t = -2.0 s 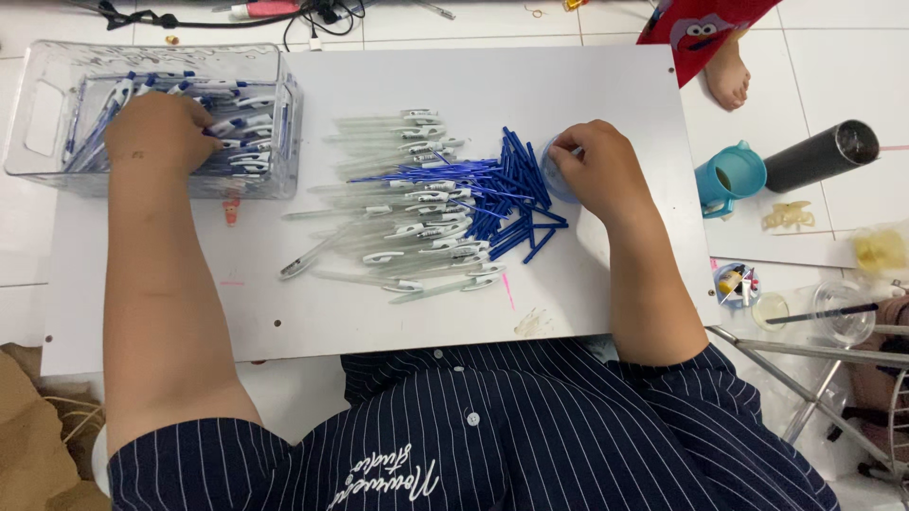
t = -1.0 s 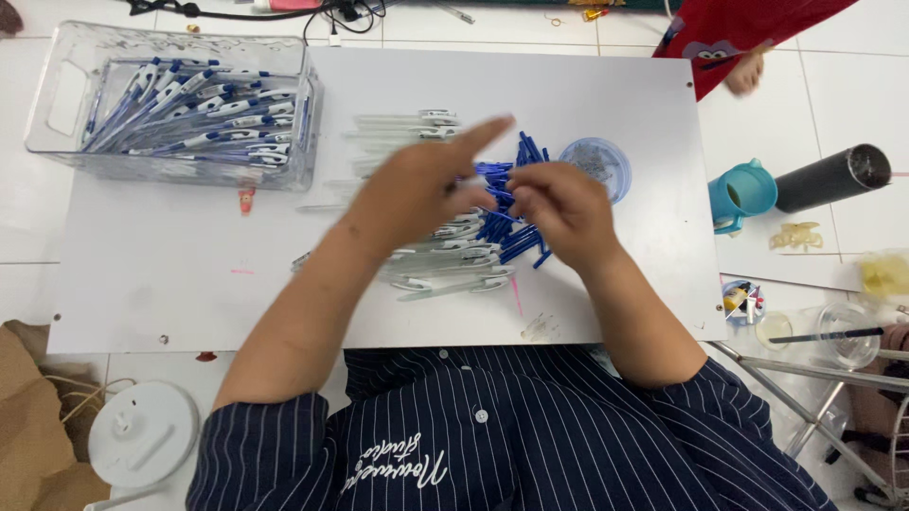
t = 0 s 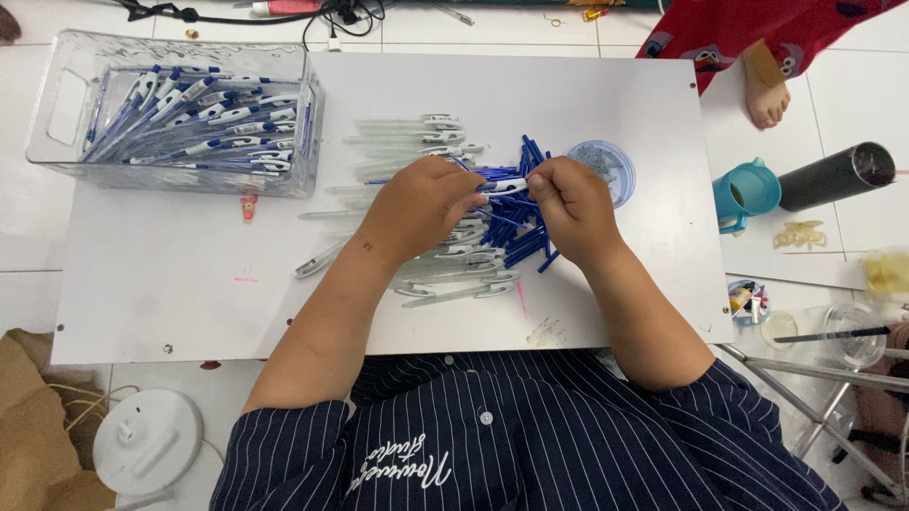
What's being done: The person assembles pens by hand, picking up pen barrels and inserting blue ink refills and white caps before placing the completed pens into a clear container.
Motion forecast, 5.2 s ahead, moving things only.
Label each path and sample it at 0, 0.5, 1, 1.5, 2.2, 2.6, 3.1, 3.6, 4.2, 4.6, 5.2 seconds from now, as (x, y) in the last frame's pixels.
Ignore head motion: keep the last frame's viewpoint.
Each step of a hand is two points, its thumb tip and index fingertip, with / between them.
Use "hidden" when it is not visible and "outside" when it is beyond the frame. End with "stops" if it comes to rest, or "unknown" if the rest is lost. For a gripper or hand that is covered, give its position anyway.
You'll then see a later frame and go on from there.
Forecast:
clear pen barrel with white clip: (490, 189) (491, 185) (453, 155) (451, 152) (426, 142) (439, 150) (438, 146) (479, 185) (419, 133) (408, 121) (471, 152)
blue pen plunger tube: hidden hidden (567, 155) (592, 134) (589, 136) (566, 143) hidden hidden hidden hidden hidden
thin blue ink refill: hidden hidden (508, 159) (525, 139) (512, 137) (490, 146) (486, 143) (527, 187) (546, 148) (510, 183) hidden
left hand: (480, 197)/(481, 182) (474, 190)/(484, 177) (452, 167)/(460, 158) (434, 156)/(440, 148) (442, 148)/(439, 126) (450, 158)/(451, 157) (447, 151)/(446, 155) (476, 189)/(484, 184) (434, 138)/(435, 145) (416, 128)/(424, 132) (452, 163)/(476, 137)
right hand: (537, 169)/(528, 184) (544, 163)/(535, 197) (595, 140)/(587, 178) (632, 116)/(608, 151) (622, 122)/(604, 151) (597, 130)/(581, 157) (559, 180)/(554, 168) (521, 189)/(514, 179) (589, 152)/(577, 143) (554, 178)/(542, 168) (532, 179)/(528, 154)

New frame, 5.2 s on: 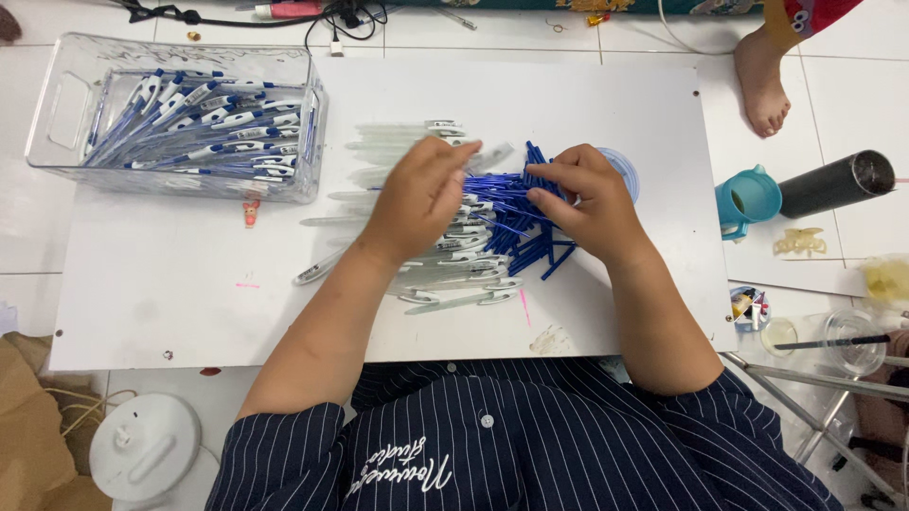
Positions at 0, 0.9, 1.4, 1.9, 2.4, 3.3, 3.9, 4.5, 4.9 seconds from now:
clear pen barrel with white clip: (476, 159) (485, 216) (497, 208) hidden hidden hidden hidden hidden hidden
clear pen barrel with white clip: hidden hidden hidden hidden (268, 127) (506, 192) (507, 186) (505, 181) (504, 178)
left hand: (456, 170)/(481, 143) (467, 173)/(478, 155) (508, 213)/(520, 173) (342, 104)/(336, 88) (261, 135)/(260, 122) (498, 202)/(519, 160) (494, 199)/(517, 160) (486, 189)/(504, 162) (486, 188)/(502, 162)
right hand: (536, 186)/(532, 161) (501, 227)/(496, 211) (499, 216)/(493, 210) (601, 165)/(601, 168) (596, 166)/(595, 157) (539, 190)/(533, 178) (535, 188)/(525, 173) (541, 181)/(532, 168) (543, 181)/(538, 168)

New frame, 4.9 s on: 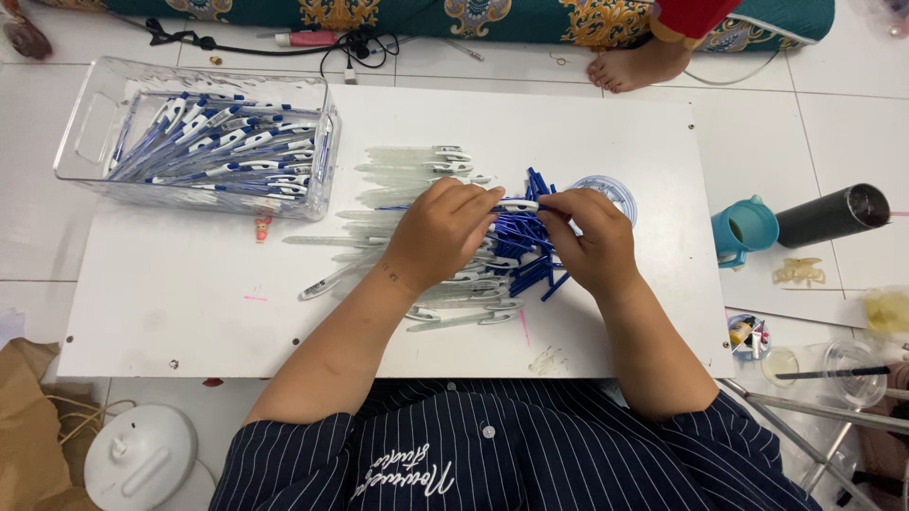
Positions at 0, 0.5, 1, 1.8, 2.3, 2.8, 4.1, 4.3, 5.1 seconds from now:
clear pen barrel with white clip: (507, 206) (508, 210) (509, 211) (500, 206) (442, 154) (445, 156) (490, 208) (476, 195) (449, 159)
blue pen plunger tube: hidden hidden hidden (556, 203) (599, 159) (581, 173) hidden hidden hidden
thin blue ink refill: hidden hidden hidden hidden hidden hidden hidden (523, 210) (571, 172)
left hand: (490, 215)/(505, 191) (490, 215)/(501, 202) (490, 218)/(501, 206) (487, 211)/(496, 203) (437, 163)/(440, 146) (439, 165)/(442, 148) (480, 199)/(492, 204) (459, 185)/(477, 188) (429, 163)/(445, 155)
right hand: (545, 209)/(540, 198) (550, 207)/(540, 204) (547, 208)/(541, 210) (583, 188)/(572, 213) (632, 166)/(623, 161) (608, 179)/(604, 168) (530, 212)/(517, 212) (537, 204)/(532, 205) (594, 176)/(593, 179)

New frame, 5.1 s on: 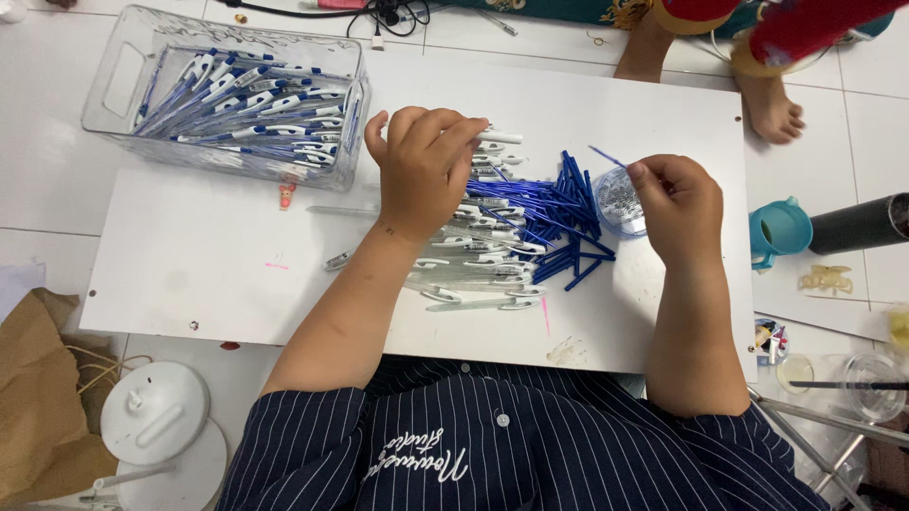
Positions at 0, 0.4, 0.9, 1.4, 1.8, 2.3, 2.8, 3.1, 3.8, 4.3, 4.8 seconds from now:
clear pen barrel with white clip: (487, 136) (489, 131) (501, 149) (536, 198) (525, 181) (499, 140) (472, 162) hidden hidden hidden hidden
clear pen barrel with white clip: hidden hidden hidden hidden hidden hidden hidden hidden (285, 62) (535, 202) (531, 211)
left hand: (466, 139)/(484, 131) (471, 137)/(484, 126) (479, 146)/(497, 141) (522, 184)/(541, 189) (507, 163)/(524, 172) (477, 148)/(497, 136) (445, 177)/(461, 166) (376, 117)/(402, 94) (276, 67)/(286, 59) (529, 203)/(541, 205) (531, 213)/(540, 197)
right hand: (635, 164)/(634, 168) (623, 171)/(615, 167) (557, 198)/(550, 189) (567, 196)/(533, 201) (591, 179)/(563, 185) (649, 184)/(628, 160) (641, 184)/(628, 170) (655, 168)/(643, 161) (637, 173)/(655, 132) (558, 217)/(553, 204) (552, 215)/(544, 202)

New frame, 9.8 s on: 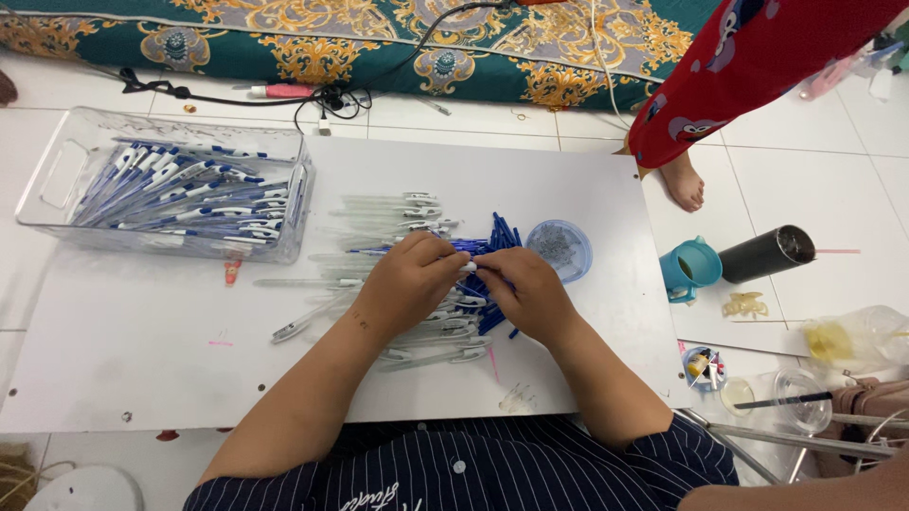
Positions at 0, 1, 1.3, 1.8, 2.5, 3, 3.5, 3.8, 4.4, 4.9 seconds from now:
clear pen barrel with white clip: (467, 265) (466, 262) (465, 264) (467, 263) (418, 222) (396, 208) (411, 234) (412, 245) (412, 241) (481, 277)
blue pen plunger tube: hidden hidden hidden hidden (521, 219) (534, 216) (542, 212) (552, 227) (513, 254) hidden
left hand: (456, 270)/(467, 259) (462, 267)/(462, 251) (461, 268)/(458, 257) (455, 267)/(459, 259) (407, 227)/(415, 219) (396, 216)/(398, 209) (397, 239)/(409, 234) (399, 255)/(404, 243) (404, 253)/(410, 239) (480, 254)/(482, 260)
right hand: (478, 269)/(471, 258) (486, 259)/(481, 259) (490, 257)/(487, 257) (489, 256)/(485, 260) (554, 214)/(544, 221) (562, 212)/(551, 217) (566, 216)/(562, 212) (572, 225)/(568, 215) (514, 262)/(505, 244) (508, 235)/(461, 257)

